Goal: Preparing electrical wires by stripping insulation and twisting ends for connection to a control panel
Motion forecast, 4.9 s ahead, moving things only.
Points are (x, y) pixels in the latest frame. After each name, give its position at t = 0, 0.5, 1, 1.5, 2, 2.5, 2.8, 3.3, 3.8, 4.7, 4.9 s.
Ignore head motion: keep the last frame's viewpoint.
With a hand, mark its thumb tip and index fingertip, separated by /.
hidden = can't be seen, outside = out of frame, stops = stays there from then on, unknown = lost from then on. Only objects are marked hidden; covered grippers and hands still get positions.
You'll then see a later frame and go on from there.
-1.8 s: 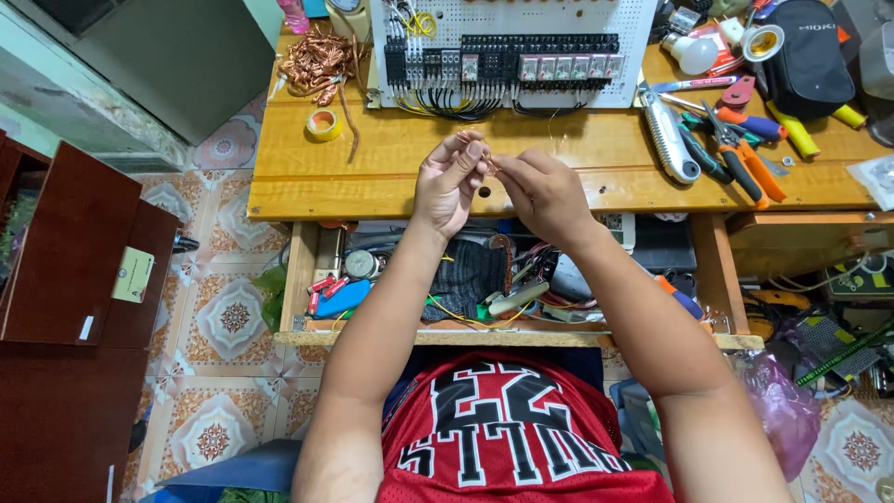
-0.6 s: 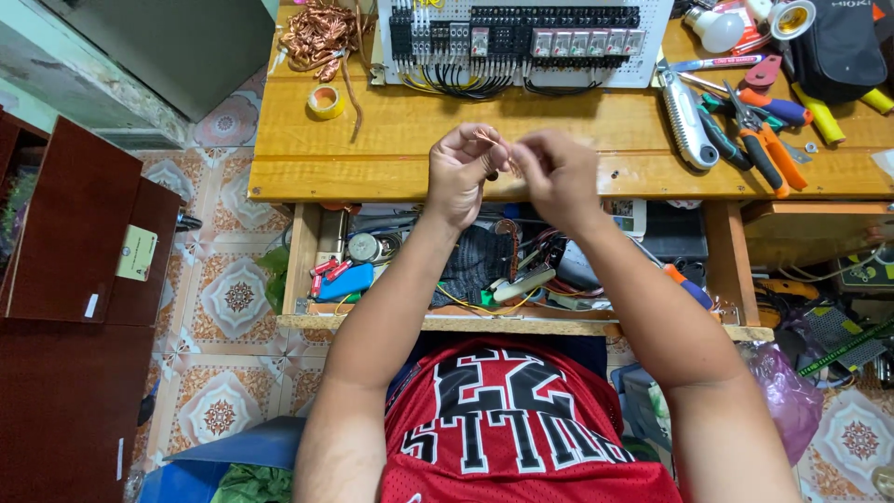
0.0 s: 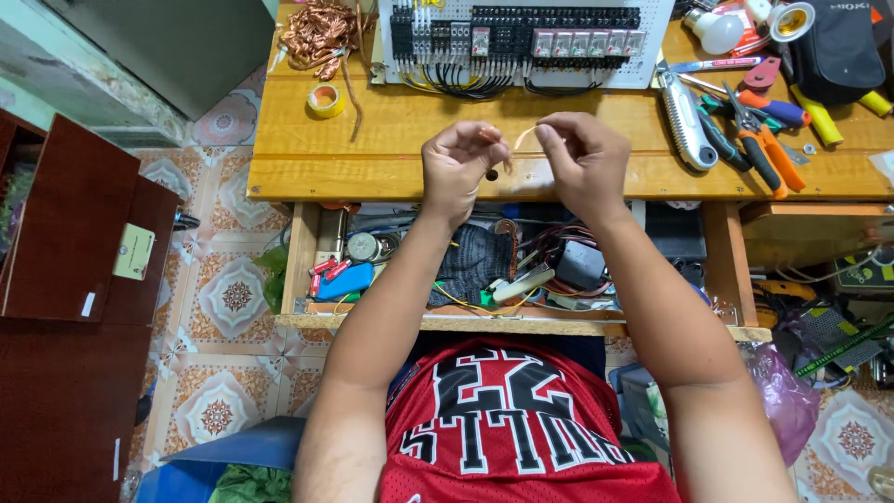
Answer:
thin twisted copper wire: (508, 148) (484, 150) (489, 150) (511, 138) (502, 128) (518, 138) (530, 165) (496, 132) (537, 168) (507, 137) (515, 133)
left hand: (513, 148)/(500, 130) (492, 128)/(483, 118) (495, 132)/(481, 114) (511, 140)/(506, 121) (504, 140)/(480, 104) (515, 151)/(508, 134) (528, 182)/(524, 150) (489, 139)/(489, 131) (529, 187)/(531, 177) (496, 145)/(504, 133) (504, 145)/(507, 134)
right hand: (539, 128)/(534, 125) (502, 171)/(496, 167) (486, 173)/(481, 167) (530, 137)/(526, 136) (553, 126)/(549, 124) (562, 120)/(561, 120) (561, 123)/(560, 124) (535, 154)/(535, 156) (561, 131)/(564, 134) (537, 171)/(540, 172) (562, 137)/(563, 136)

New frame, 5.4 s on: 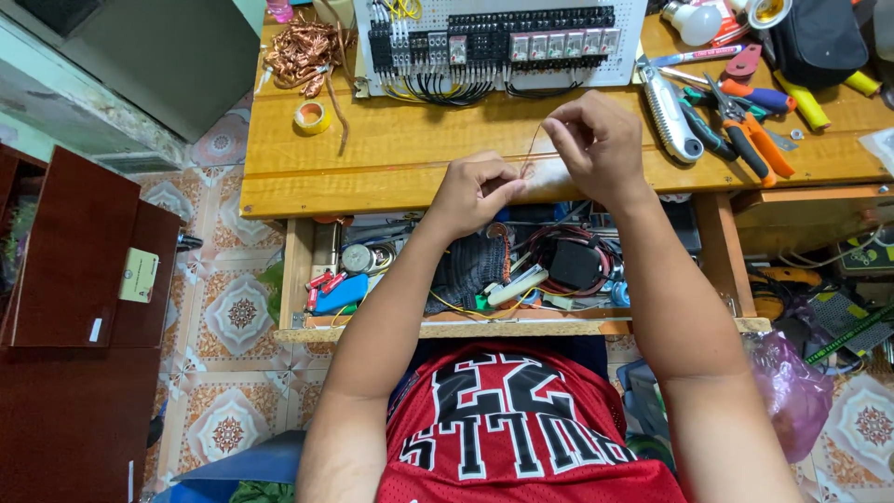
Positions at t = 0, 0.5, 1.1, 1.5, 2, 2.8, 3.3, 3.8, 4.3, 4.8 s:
thin twisted copper wire: (527, 165) (475, 126) (482, 142) (521, 165) (472, 142) (506, 164) (465, 139) (514, 158) (474, 154) (505, 168)
left hand: (521, 183)/(520, 184) (474, 134)/(479, 138) (473, 140)/(479, 130) (510, 181)/(510, 176) (465, 142)/(468, 134) (502, 167)/(505, 162) (451, 131)/(455, 129) (507, 169)/(511, 163) (464, 135)/(469, 130) (503, 182)/(508, 181)
right hand: (546, 120)/(547, 123) (539, 139)/(542, 141) (510, 164)/(511, 164) (550, 110)/(556, 117) (501, 163)/(504, 165) (544, 117)/(550, 122) (494, 171)/(499, 172) (527, 115)/(534, 118) (514, 166)/(522, 171) (509, 140)/(524, 141)

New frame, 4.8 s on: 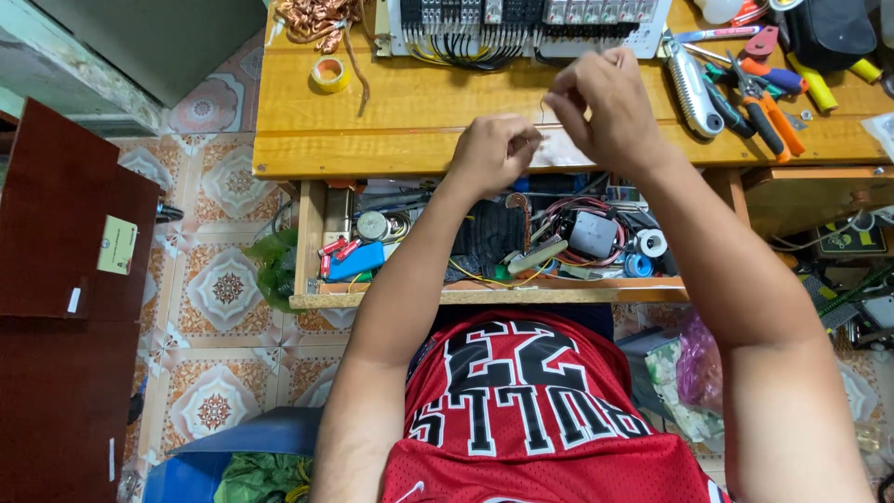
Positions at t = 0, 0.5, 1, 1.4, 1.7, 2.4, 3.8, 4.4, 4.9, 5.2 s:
thin twisted copper wire: (539, 127) (529, 100) (546, 113) (544, 120) (545, 126) (548, 157) (533, 120) (531, 115) (544, 125) (561, 130)
left hand: (534, 143)/(537, 142) (514, 102)/(522, 93) (538, 120)/(536, 107) (531, 105)/(527, 109) (536, 114)/(538, 121) (543, 130)/(542, 140) (531, 110)/(537, 107) (525, 114)/(530, 116) (531, 127)/(540, 117) (549, 140)/(555, 139)
right hand: (549, 96)/(564, 98) (572, 116)/(584, 122) (575, 120)/(581, 126) (574, 136)/(578, 138) (556, 131)/(556, 97) (548, 132)/(548, 133) (542, 133)/(540, 129) (551, 135)/(553, 132) (559, 132)/(559, 131) (577, 113)/(578, 110)

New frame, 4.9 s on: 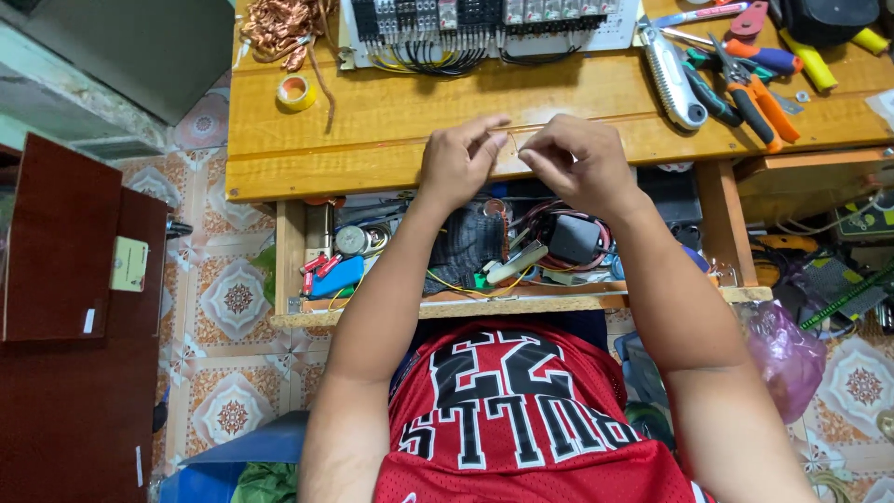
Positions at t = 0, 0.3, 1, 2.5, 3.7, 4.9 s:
thin twisted copper wire: (511, 138) (529, 142) (504, 126) (520, 154) (507, 139) (521, 126)
left hand: (501, 140)/(509, 129) (515, 155)/(522, 153) (494, 123)/(504, 108) (515, 140)/(522, 136) (501, 133)/(506, 123) (510, 132)/(512, 124)
right hand: (525, 146)/(525, 145) (547, 123)/(547, 119) (534, 137)/(532, 134) (526, 137)/(524, 121) (513, 146)/(512, 128) (538, 123)/(541, 109)

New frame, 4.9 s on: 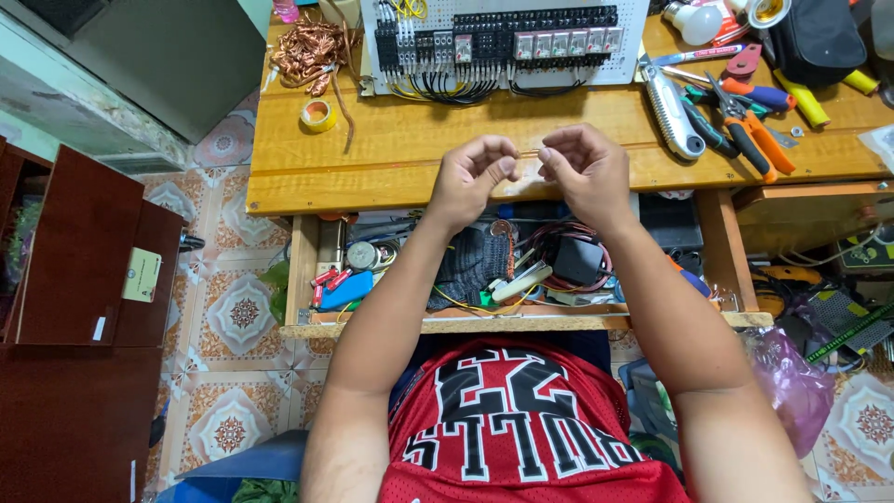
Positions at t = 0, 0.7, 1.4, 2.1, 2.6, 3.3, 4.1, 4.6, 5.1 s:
thin twisted copper wire: (528, 154) (492, 144) (505, 160) (508, 163) (488, 163) (520, 150) (516, 158) (512, 148) (519, 167)
left hand: (517, 158)/(519, 151) (491, 145)/(498, 121) (490, 140)/(488, 133) (494, 143)/(490, 146) (482, 137)/(480, 142) (503, 145)/(488, 135) (506, 155)/(505, 157) (498, 145)/(501, 145) (515, 168)/(512, 167)
right hand: (543, 151)/(547, 139) (517, 179)/(511, 167) (536, 152)/(532, 149) (533, 153)/(530, 149) (506, 178)/(507, 184) (518, 163)/(515, 160) (527, 159)/(525, 154) (521, 165)/(521, 159) (529, 158)/(528, 157)

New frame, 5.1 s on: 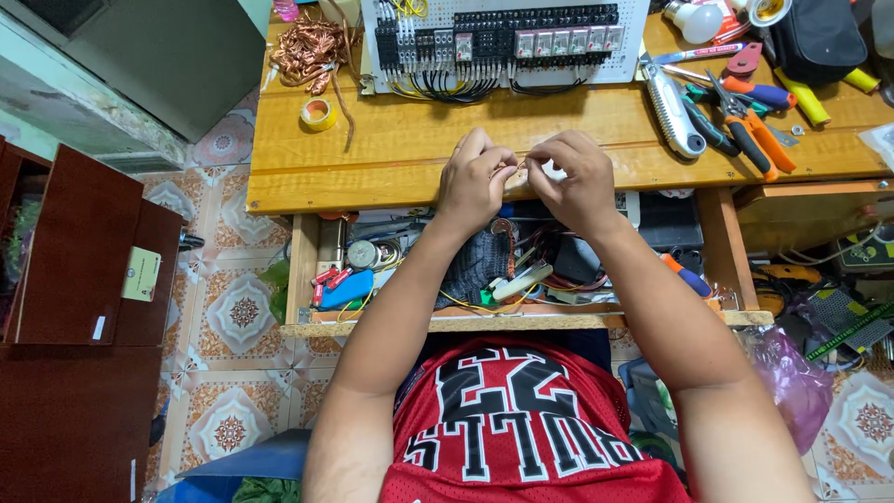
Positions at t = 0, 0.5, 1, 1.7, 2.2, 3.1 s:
thin twisted copper wire: (520, 166) (526, 176) (506, 154) (523, 162) (512, 163) (519, 159)
left hand: (516, 168)/(512, 166) (527, 171)/(526, 171) (506, 153)/(502, 151) (523, 162)/(518, 162) (525, 163)/(525, 165) (517, 160)/(516, 169)
right hand: (529, 158)/(529, 157) (534, 179)/(533, 180) (522, 166)/(522, 147) (532, 159)/(530, 164) (534, 159)/(536, 160) (527, 156)/(525, 154)

